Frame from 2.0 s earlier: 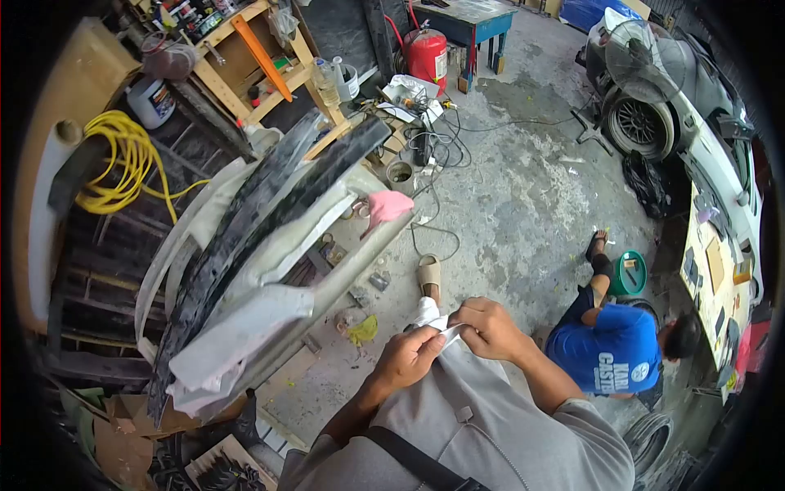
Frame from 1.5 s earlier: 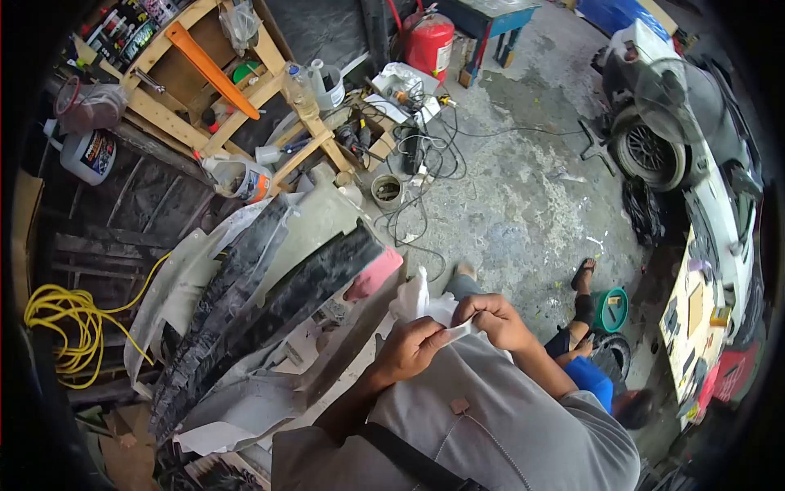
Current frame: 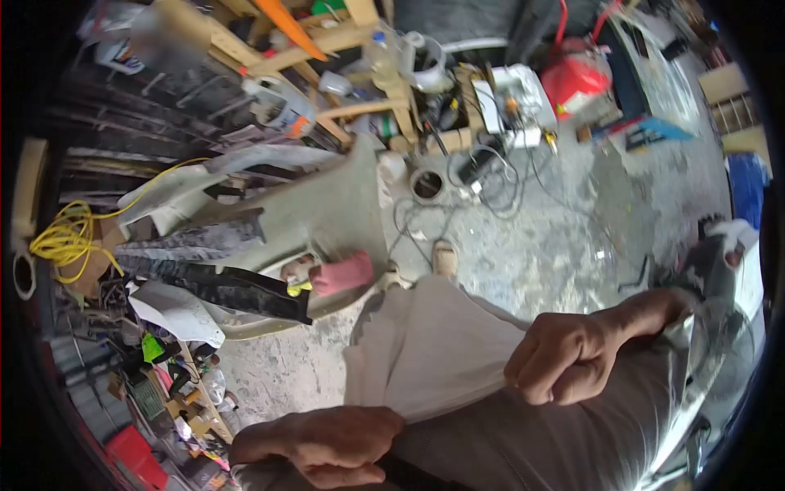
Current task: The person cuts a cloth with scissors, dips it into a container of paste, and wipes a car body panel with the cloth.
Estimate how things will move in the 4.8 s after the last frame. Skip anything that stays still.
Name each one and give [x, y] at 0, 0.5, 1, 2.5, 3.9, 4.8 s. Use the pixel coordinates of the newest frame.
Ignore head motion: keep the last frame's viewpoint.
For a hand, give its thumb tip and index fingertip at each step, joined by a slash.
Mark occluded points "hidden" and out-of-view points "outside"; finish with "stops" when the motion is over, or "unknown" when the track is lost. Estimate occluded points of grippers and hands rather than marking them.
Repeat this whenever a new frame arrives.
white cloth: [423, 356] [401, 304] [368, 312] [278, 383] [250, 474] [206, 466]
blue-handled scissors: hidden outside outside outside [247, 428] [195, 412]
left hand: [379, 474]/[352, 466] [374, 345]/[363, 346] [361, 346]/[356, 336] [271, 414]/[281, 406] [231, 463]/[241, 463] [179, 445]/[186, 441]
right hand: [542, 398]/[559, 388] [462, 296]/[457, 294] [405, 315]/[394, 306] unknown

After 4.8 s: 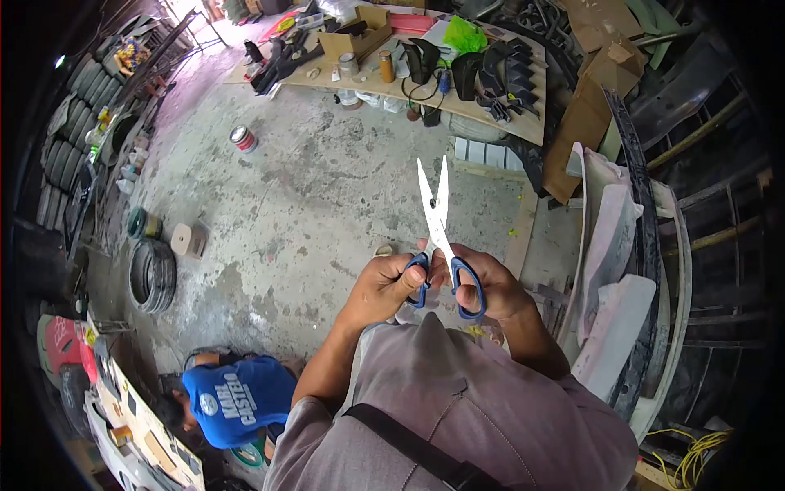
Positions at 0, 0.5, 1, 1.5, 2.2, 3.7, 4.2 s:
white cloth: [319, 295] [307, 138] hidden hidden [346, 110] hidden hidden
blue-handled scissors: [439, 243] [395, 155] [391, 121] [400, 123] [401, 122] [397, 144] [379, 160]
left hand: [423, 271]/[421, 288] [336, 114]/[353, 145] [343, 84]/[374, 97] [356, 67]/[376, 87] [366, 68]/[377, 81] [353, 60]/[355, 60] [344, 64]/[347, 70]
right hand: [472, 292]/[423, 253] [336, 99]/[337, 94] [354, 84]/[348, 83] [374, 90]/[364, 86] [379, 81]/[361, 79] [368, 123]/[362, 73] [370, 126]/[360, 65]

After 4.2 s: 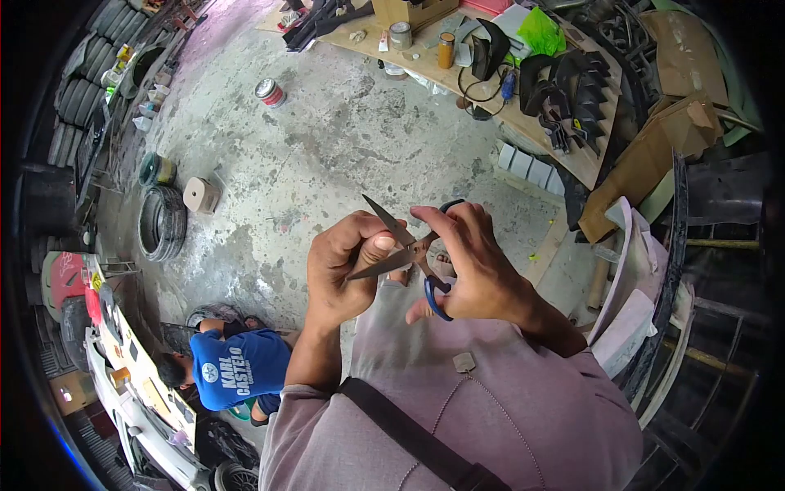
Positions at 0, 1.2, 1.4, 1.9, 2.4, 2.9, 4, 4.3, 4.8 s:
white cloth: hidden [275, 134] [314, 58] outside outside outside outside outside outside
blue-handled scissors: [416, 252] [305, 36] outside outside outside outside outside outside outside
left hand: [392, 235]/[397, 235] [251, 144]/[257, 128] [242, 74]/[248, 66] outside outside outside outside outside outside
right hand: [413, 316]/[420, 209] [298, 45]/[292, 21] outside [425, 8]/outside outside outside outside outside outside

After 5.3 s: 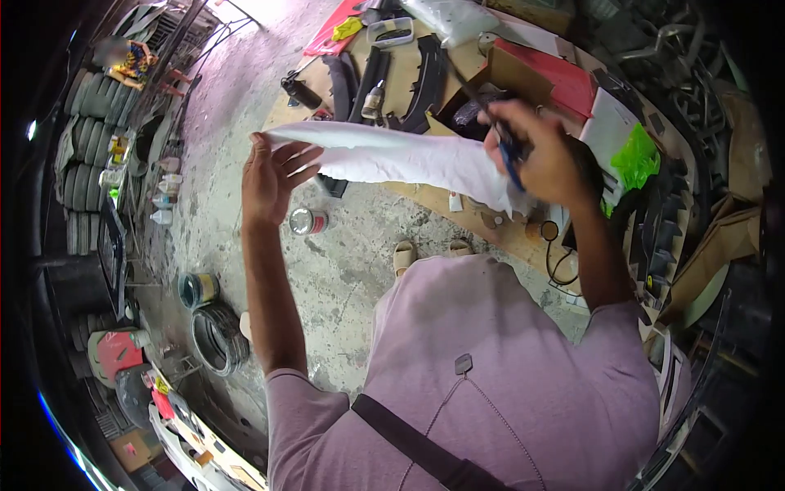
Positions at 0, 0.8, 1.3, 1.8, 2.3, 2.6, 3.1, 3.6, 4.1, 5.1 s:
white cloth: [392, 160] [375, 191] [351, 165] [359, 163] [361, 188] [415, 201] [409, 197] [397, 194] [412, 202] [432, 179]
blue-handled scissors: [491, 119] [418, 241] [388, 266] [385, 233] [410, 230] [425, 240] [425, 253] [434, 242] [436, 250] [461, 226]
left hand: [255, 132]/[293, 134] [317, 185]/[307, 159] [286, 164]/[272, 131] [280, 180]/[255, 137] [279, 211]/[258, 178] [354, 234]/[349, 221] [371, 218]/[430, 213] [401, 214]/[408, 195] [415, 226]/[419, 215] [374, 199]/[390, 185]
right hand: [493, 151]/[486, 114] [423, 261]/[421, 238] [432, 259]/[365, 292] [441, 235]/[362, 265] [433, 271]/[391, 248] [450, 289]/[409, 253] [439, 309]/[413, 260] [489, 296]/[407, 261] [509, 292]/[409, 279] [510, 288]/[427, 225]

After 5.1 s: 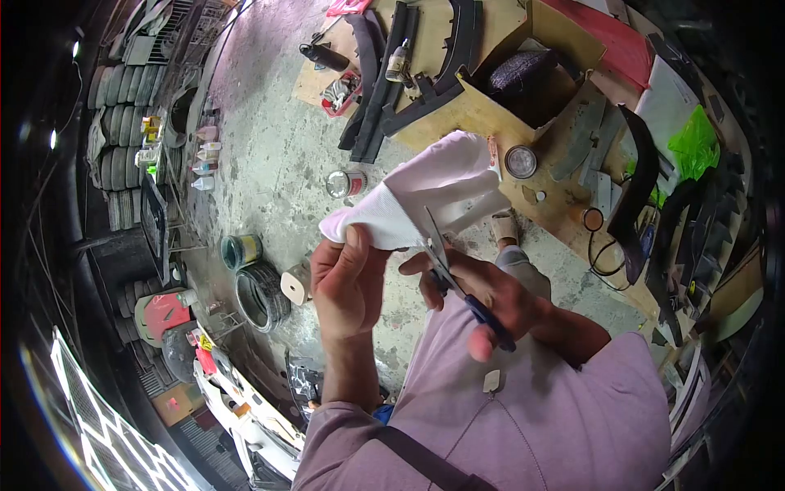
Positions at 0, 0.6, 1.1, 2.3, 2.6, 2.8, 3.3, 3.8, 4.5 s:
white cloth: [417, 196] [406, 191] [419, 183] [386, 195] [367, 200] [369, 212] [407, 265] [402, 242] [430, 254]
blue-handled scissors: [443, 270] [430, 253] [427, 251] [447, 208] [445, 180] [460, 152] [479, 115] [502, 165] [522, 165]
left hand: [339, 230]/[362, 207] [371, 237]/[359, 229] [402, 223]/[389, 217] [374, 249]/[357, 204] [354, 229]/[344, 214] [363, 237]/[358, 224] [336, 233]/[367, 253] [330, 253]/[352, 261] [368, 280]/[374, 286]
right hand: [480, 369]/[409, 255] [489, 347]/[403, 268] [478, 345]/[404, 260] [403, 242]/[428, 186] [418, 228]/[415, 182] [433, 220]/[417, 167] [462, 185]/[436, 130] [503, 185]/[507, 155] [523, 180]/[524, 166]

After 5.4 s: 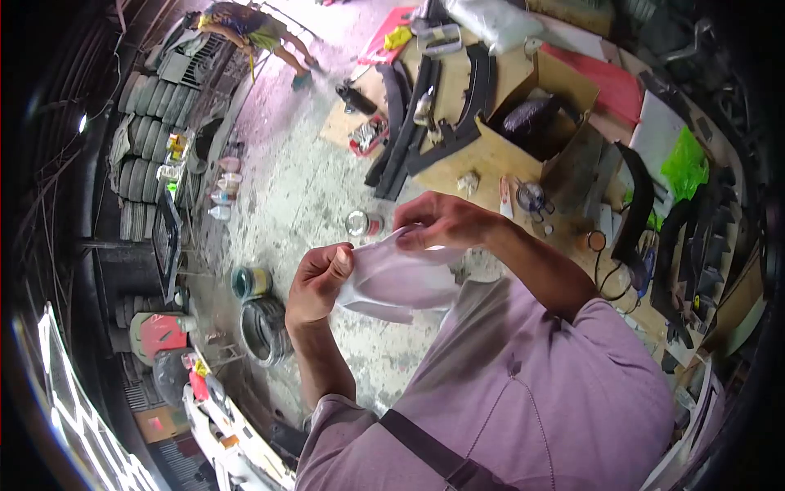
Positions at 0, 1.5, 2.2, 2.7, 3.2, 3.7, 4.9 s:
white cloth: [399, 276] [352, 248] [390, 146] [467, 163] outside [532, 96] [280, 261]
smaller white cloth piece: hidden hidden hidden [350, 187] [412, 389] [425, 424] [302, 314]
left hand: [341, 247]/[358, 267] [186, 267]/[210, 266] [298, 177]/[300, 153] [261, 139]/[303, 172] [336, 346]/[343, 352] [429, 428]/[431, 431] [298, 309]/[309, 306]
right hand: [402, 254]/[400, 249] [425, 114]/[478, 116] [418, 13]/[390, 34] outside unknown

